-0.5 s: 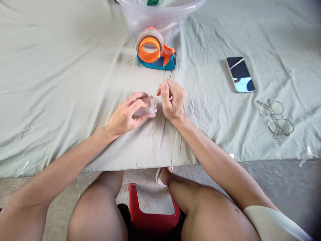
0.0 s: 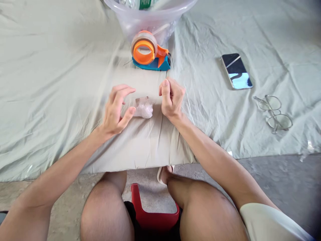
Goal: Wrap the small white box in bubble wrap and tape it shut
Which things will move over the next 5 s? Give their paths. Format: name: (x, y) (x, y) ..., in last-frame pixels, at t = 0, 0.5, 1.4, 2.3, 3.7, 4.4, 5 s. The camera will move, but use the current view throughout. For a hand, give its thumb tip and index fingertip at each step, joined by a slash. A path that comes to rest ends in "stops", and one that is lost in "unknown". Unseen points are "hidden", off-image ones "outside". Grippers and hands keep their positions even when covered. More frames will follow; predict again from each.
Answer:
left hand: (135, 109)/(136, 90) (117, 102)/(117, 73) (143, 114)/(145, 101) (137, 109)/(141, 96) (132, 103)/(136, 91) (141, 113)/(141, 97) (140, 110)/(141, 94)
right hand: (168, 77)/(162, 96) (171, 74)/(167, 96) (173, 69)/(164, 90) (171, 68)/(169, 89) (175, 65)/(170, 89) (176, 63)/(172, 90) (156, 84)/(152, 93)

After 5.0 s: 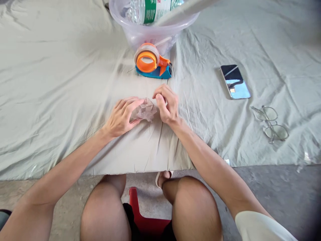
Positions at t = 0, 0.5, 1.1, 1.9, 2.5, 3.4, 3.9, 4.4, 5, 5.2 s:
sheet of clear bubble wrap: (146, 110) (139, 100) (141, 98) (141, 99) (141, 101) (140, 102) (138, 102) (137, 102) (139, 104) (139, 104)
left hand: (141, 116)/(142, 101) (131, 106)/(141, 95) (131, 106)/(146, 97) (132, 106)/(145, 96) (132, 106)/(146, 97) (132, 107)/(144, 98) (132, 107)/(143, 96) (133, 106)/(141, 92) (130, 107)/(145, 96) (129, 107)/(144, 96)
right hand: (157, 93)/(153, 101) (145, 101)/(139, 99) (146, 99)/(143, 102) (147, 97)/(144, 102) (147, 97)/(145, 103) (146, 99)/(145, 102) (145, 99)/(141, 98) (144, 100)/(141, 101) (146, 97)/(143, 101) (147, 97)/(143, 102)

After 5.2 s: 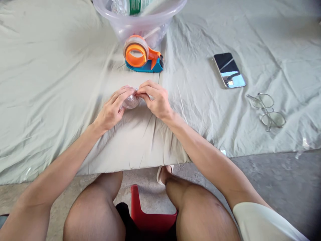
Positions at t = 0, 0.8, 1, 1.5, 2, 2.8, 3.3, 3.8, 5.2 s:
sheet of clear bubble wrap: (130, 100) (128, 97) (130, 99) (129, 100) (129, 95) (124, 94) (125, 93) hidden (125, 99)
strip of clear tape: hidden hidden hidden hidden hidden hidden (135, 95) (149, 81) (209, 156)
left hand: (121, 103)/(134, 91) (129, 105)/(130, 88) (127, 105)/(133, 90) (127, 104)/(131, 89) (130, 103)/(126, 82) (129, 101)/(126, 84) (121, 93)/(123, 82) unknown
right hand: (137, 91)/(134, 97) (133, 94)/(133, 94) (134, 94)/(135, 96) (133, 91)/(133, 97) (142, 88)/(139, 95) (137, 93)/(130, 95) (138, 93)/(132, 97) (160, 86)/(152, 79) (211, 155)/(235, 155)

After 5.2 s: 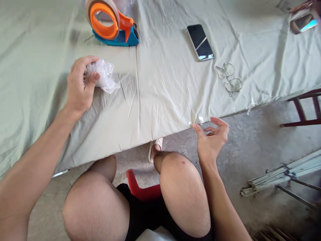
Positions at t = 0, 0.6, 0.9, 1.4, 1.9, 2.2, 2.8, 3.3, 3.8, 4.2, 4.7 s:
sheet of clear bubble wrap: (102, 75) (108, 80) (109, 82) (101, 86) (95, 68) (92, 63) (107, 75) (109, 73) (110, 74) (115, 76) (117, 80)
small white box with red logo: hidden hidden hidden hidden hidden hidden (94, 55) (94, 55) (94, 55) (94, 55) (105, 60)
left hand: (101, 71)/(99, 61) (102, 76)/(102, 67) (101, 80)/(100, 59) (77, 79)/(91, 84) (101, 79)/(94, 60) (98, 73)/(93, 61) (88, 74)/(87, 67) (81, 71)/(91, 58) (90, 76)/(85, 64) (92, 76)/(91, 59) (94, 74)/(103, 67)
right hand: (192, 122)/(210, 119) (190, 120)/(213, 103) (161, 79)/(164, 57) (109, 87)/(98, 82) (115, 87)/(91, 69) (111, 100)/(93, 86) (126, 54)/(115, 67) (120, 56)/(116, 57) (114, 69)/(111, 60) (119, 70)/(116, 54) (121, 79)/(105, 57)

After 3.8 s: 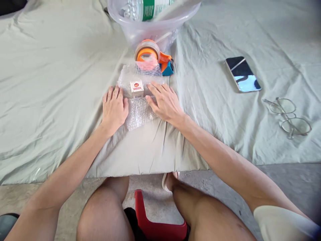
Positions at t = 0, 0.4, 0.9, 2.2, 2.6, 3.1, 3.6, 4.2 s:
sheet of clear bubble wrap: (141, 98) (145, 100) (146, 103) (148, 107) (148, 107) (150, 108) stops
small white box with red logo: (137, 88) (137, 88) (143, 93) (172, 74) (191, 77) stops
left hand: (125, 98)/(123, 88) (127, 98)/(129, 86) (129, 98)/(137, 92) (140, 113)/(139, 91) (141, 113)/(141, 93) (144, 115)/(143, 96) (139, 110)/(140, 95) (137, 108)/(140, 97)
right hand: (146, 95)/(145, 86) (150, 95)/(150, 83) (150, 103)/(141, 85) (167, 79)/(172, 61) (193, 82)/(196, 63) (165, 89)/(155, 83) (155, 98)/(151, 92) (178, 129)/(169, 127)

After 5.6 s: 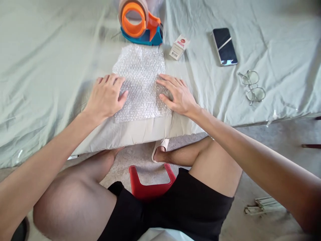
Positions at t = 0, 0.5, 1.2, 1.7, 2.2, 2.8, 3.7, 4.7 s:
sheet of clear bubble wrap: (141, 86) (140, 87) (143, 90) stops
small white box with red logo: (179, 47) (179, 47) (179, 47) (179, 48) (183, 51) (144, 76) stops
left hand: (129, 90)/(129, 80) (122, 99)/(125, 86) (128, 98)/(127, 83) (128, 99)/(127, 80) (128, 100)/(125, 81) (129, 99)/(126, 82) (115, 95)/(113, 81) (118, 89)/(115, 73)
right hand: (158, 95)/(153, 81) (161, 97)/(154, 84) (175, 61)/(170, 57) (178, 65)/(179, 42) (182, 61)/(187, 42) (145, 84)/(140, 65) (145, 88)/(141, 69) (156, 70)/(159, 61)

